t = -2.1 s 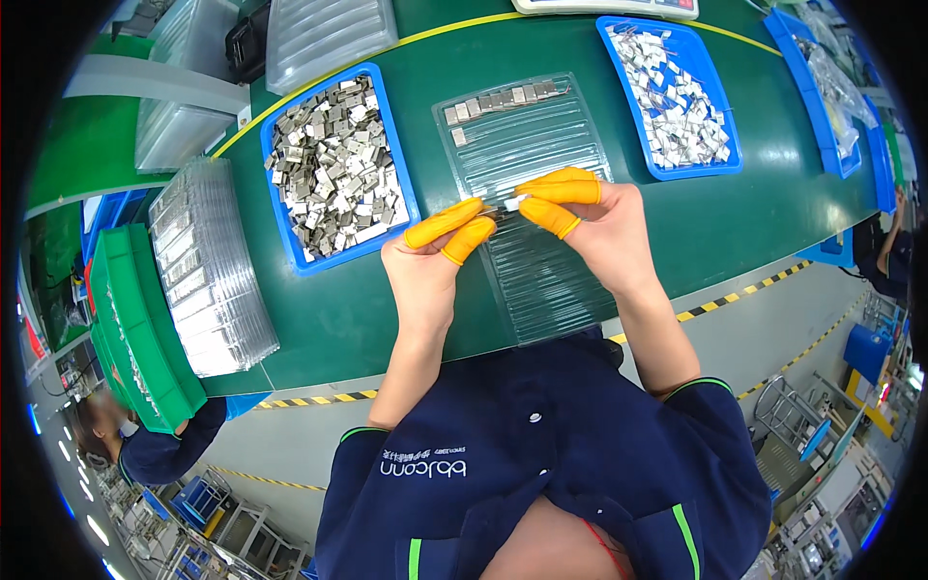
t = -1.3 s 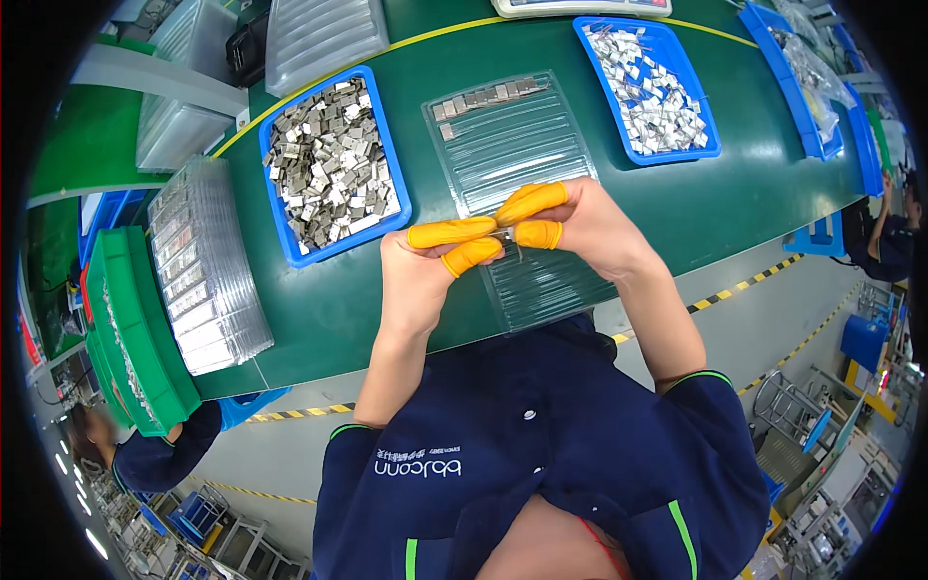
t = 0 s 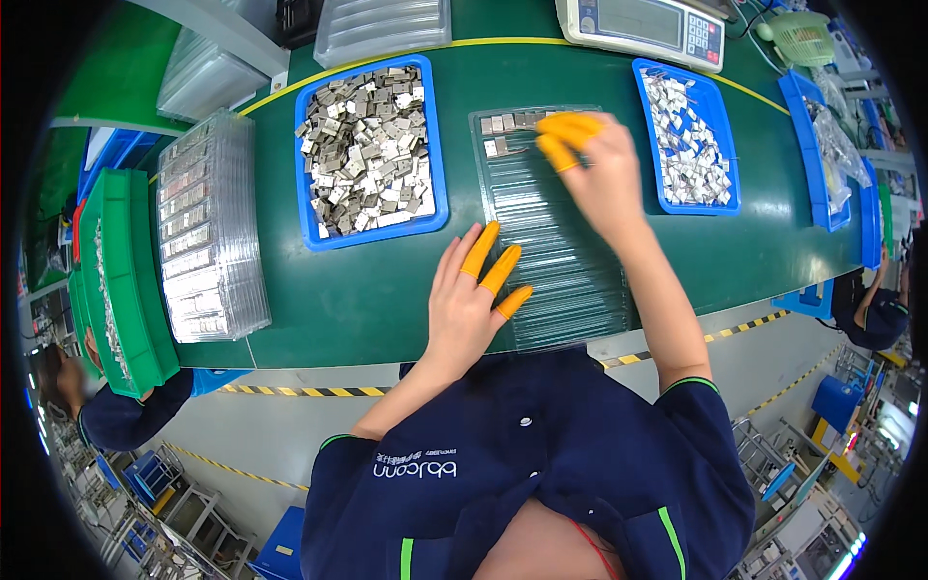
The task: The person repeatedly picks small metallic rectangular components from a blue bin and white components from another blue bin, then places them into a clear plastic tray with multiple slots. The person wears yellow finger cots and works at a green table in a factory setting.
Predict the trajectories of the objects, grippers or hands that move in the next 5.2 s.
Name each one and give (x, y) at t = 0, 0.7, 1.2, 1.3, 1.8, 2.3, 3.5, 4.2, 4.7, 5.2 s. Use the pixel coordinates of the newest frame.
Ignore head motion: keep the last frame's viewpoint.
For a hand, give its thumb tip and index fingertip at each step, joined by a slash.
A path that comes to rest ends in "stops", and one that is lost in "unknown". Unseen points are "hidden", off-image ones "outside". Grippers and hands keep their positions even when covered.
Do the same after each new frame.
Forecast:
rectangular metal shell: hidden hidden (513, 202) (526, 206) (542, 223) (551, 242) (506, 144) stops
rectangular metal shell: hidden hidden hidden hidden hidden hidden hidden (419, 170) (561, 225) (583, 262)
white wired insert: hidden hidden (582, 177) (559, 198) (552, 219) (555, 245) hidden hidden hidden hidden
white wired insert: hidden hidden hidden hidden hidden hidden hidden (705, 138) (673, 208) (690, 222)
left hand: (512, 286)/(511, 249) (389, 202)/(372, 197) (496, 206)/(505, 194) (509, 210)/(518, 198) (528, 226)/(533, 212) (535, 239)/(547, 225) (402, 195)/(391, 168) (415, 183)/(412, 157) (550, 231)/(559, 212) (573, 266)/(578, 251)
right hand: (558, 146)/(559, 126) (684, 161)/(696, 152) (595, 183)/(597, 163) (570, 203)/(568, 179) (563, 225)/(568, 208) (561, 250)/(559, 228) (687, 167)/(699, 158) (701, 154)/(707, 144) (671, 205)/(671, 202) (672, 222)/(680, 233)

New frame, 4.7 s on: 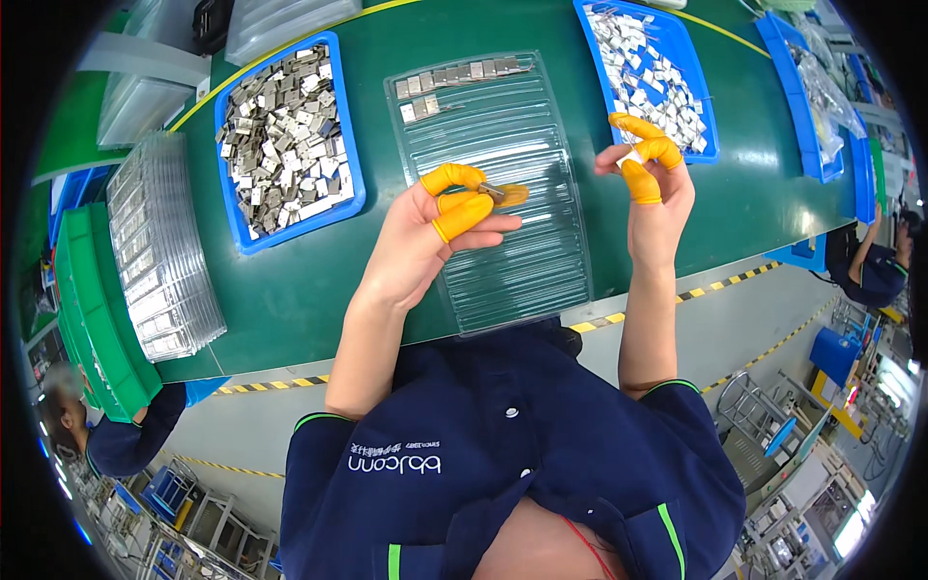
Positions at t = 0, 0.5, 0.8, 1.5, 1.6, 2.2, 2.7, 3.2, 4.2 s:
rectangular metal shell: (492, 190) (528, 229) (509, 223) (461, 208) (460, 203) (458, 209) (462, 217) (468, 231) (442, 115)
white wired insert: (631, 157) (656, 172) (645, 160) (619, 131) (574, 148) (468, 197) (477, 210) (479, 229) hidden
left hand: (477, 199)/(489, 175) (515, 235)/(521, 217) (514, 243)/(522, 234) (460, 224)/(452, 195) (457, 219)/(449, 187) (450, 226)/(442, 200) (449, 233)/(442, 207) (455, 246)/(451, 220) (446, 243)/(432, 201)
right hand: (627, 153)/(627, 150) (634, 174)/(644, 185) (633, 166)/(648, 181) (627, 142)/(628, 123) (583, 161)/(589, 143) (484, 207)/(482, 179) (496, 222)/(493, 198) (496, 240)/(495, 218) (460, 130)/(460, 114)

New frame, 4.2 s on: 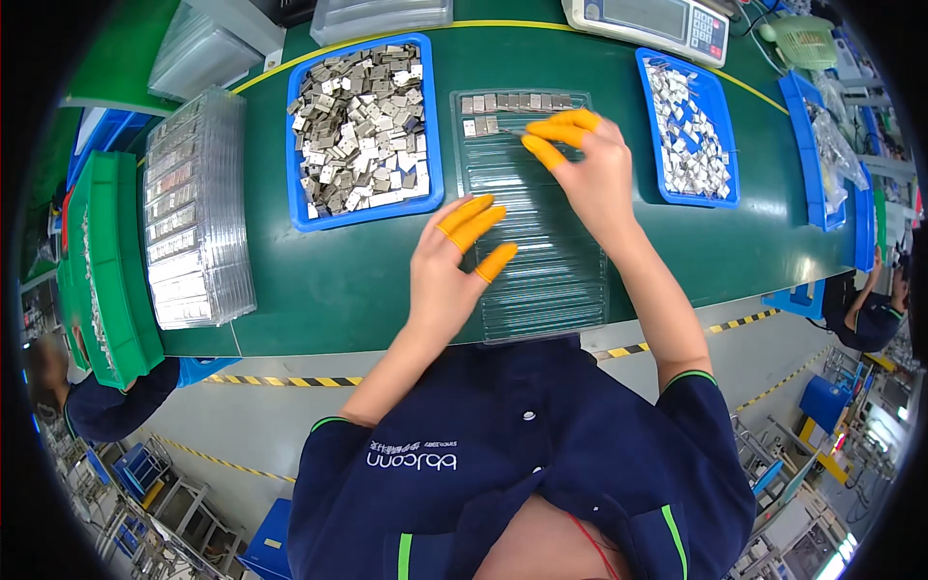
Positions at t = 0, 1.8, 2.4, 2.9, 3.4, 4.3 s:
rectangular metal shell: (522, 136) (502, 125) stops
rectangular metal shell: hidden hidden (377, 137) (462, 178) (491, 186) (523, 234)
white wired insert: hidden hidden (697, 134) (660, 142) (607, 156) (530, 236)
left hand: (505, 252)/(500, 212) (398, 129)/(402, 113) (378, 157)/(366, 129) (454, 183)/(446, 163) (484, 198)/(479, 178) (503, 241)/(503, 219)
right hand: (534, 152)/(537, 138) (667, 148)/(681, 135) (693, 138)/(700, 139) (673, 147)/(682, 148) (617, 167)/(620, 142) (534, 237)/(529, 216)

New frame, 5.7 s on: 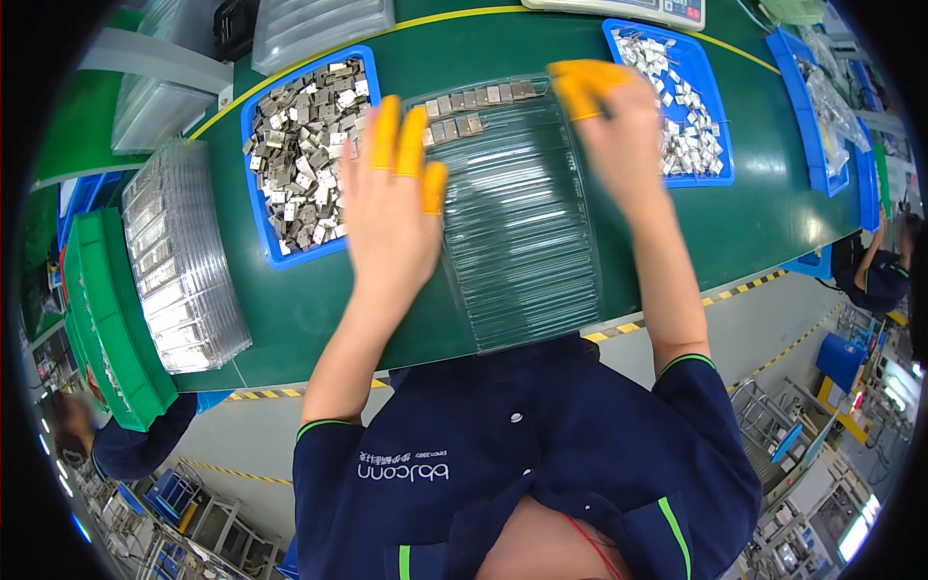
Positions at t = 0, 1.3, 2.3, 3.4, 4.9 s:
rectangular metal shell: hidden (519, 211) (521, 246) (493, 120) (492, 123)
white wired insert: hidden (536, 196) (530, 233) hidden hidden
left hand: (430, 167)/(417, 123) (502, 224)/(501, 197) (510, 252)/(508, 225) (354, 228)/(345, 210) (386, 201)/(376, 174)
right hand: (575, 96)/(581, 80) (551, 205)/(562, 193) (547, 238)/(549, 214) (522, 122)/(515, 113) (676, 120)/(684, 112)

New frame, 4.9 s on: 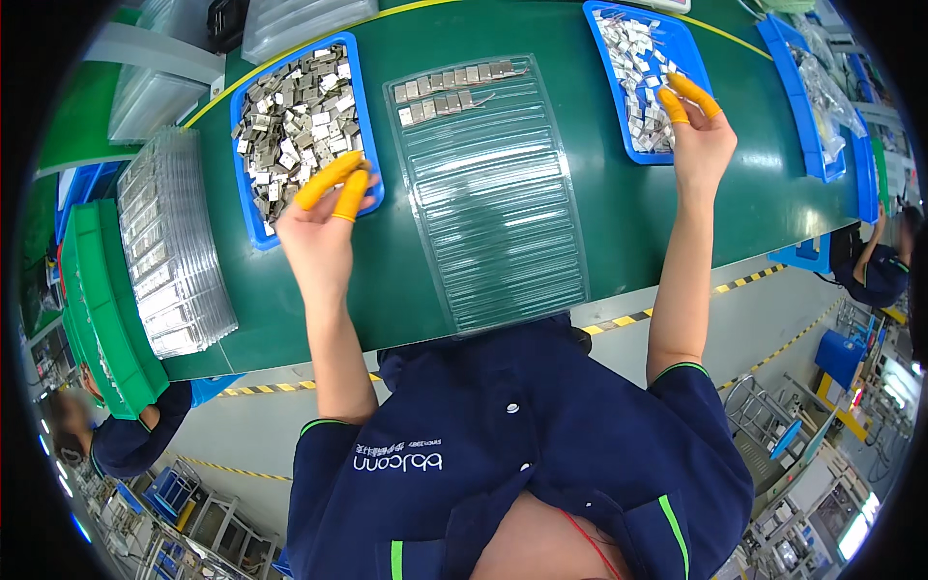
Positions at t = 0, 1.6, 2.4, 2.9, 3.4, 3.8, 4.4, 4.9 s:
rectangular metal shell: (362, 165) (478, 97) stops
rectangular metal shell: hidden hidden hidden hidden hidden (336, 161) (443, 149) (473, 165)
left hand: (362, 181)/(353, 156) (374, 189)/(370, 157) (342, 174)/(326, 160) (331, 149)/(317, 138) (333, 165)/(319, 156) (343, 172)/(328, 160) (435, 157)/(435, 134) (458, 174)/(452, 154)
right hand: (655, 94)/(664, 86) (503, 97)/(503, 85) (822, 441)/(863, 453) unknown

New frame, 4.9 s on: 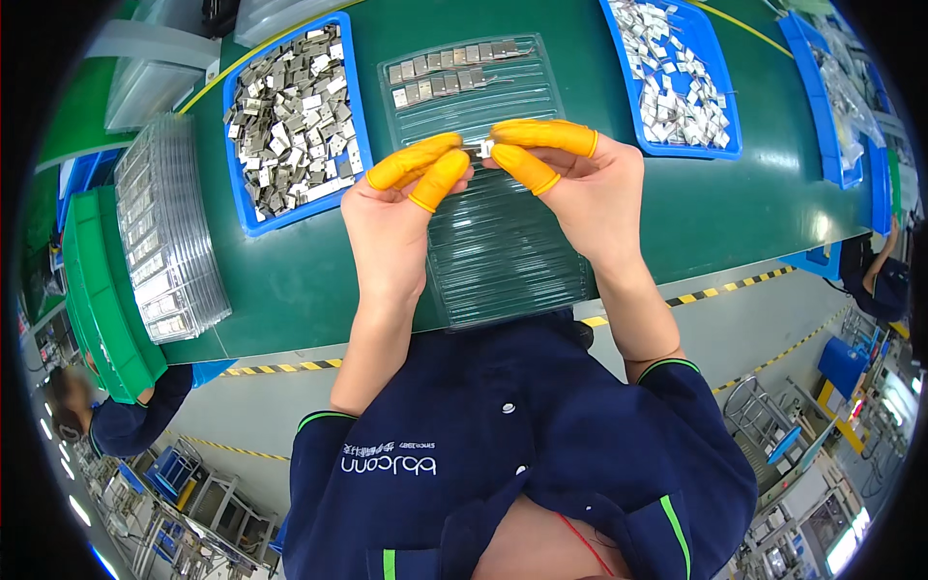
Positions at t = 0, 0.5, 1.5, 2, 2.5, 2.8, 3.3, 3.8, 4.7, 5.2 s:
rectangular metal shell: (471, 149) (494, 193) (489, 74) stops
rectangular metal shell: hidden hidden hidden hidden (354, 137) (432, 119) (454, 134) (462, 148) (510, 167) (524, 193)
white wired insert: hidden hidden hidden hidden hidden hidden hidden (656, 56) (536, 161) (541, 195)
left hand: (451, 159)/(448, 137) (462, 194)/(473, 169) (301, 230)/(319, 216) (331, 152)/(311, 139) (348, 148)/(344, 135) (425, 128)/(428, 116) (455, 147)/(446, 123) (454, 162)/(447, 132) (496, 184)/(487, 153) (507, 207)/(505, 175)
right hand: (506, 155)/(502, 129) (502, 196)/(492, 176) (512, 77)/(508, 59) (654, 96)/(673, 82) (673, 93)/(678, 81) (696, 103)/(697, 89) (646, 67)/(645, 50) (663, 68)/(668, 53) (558, 159)/(555, 128) (541, 190)/(535, 155)

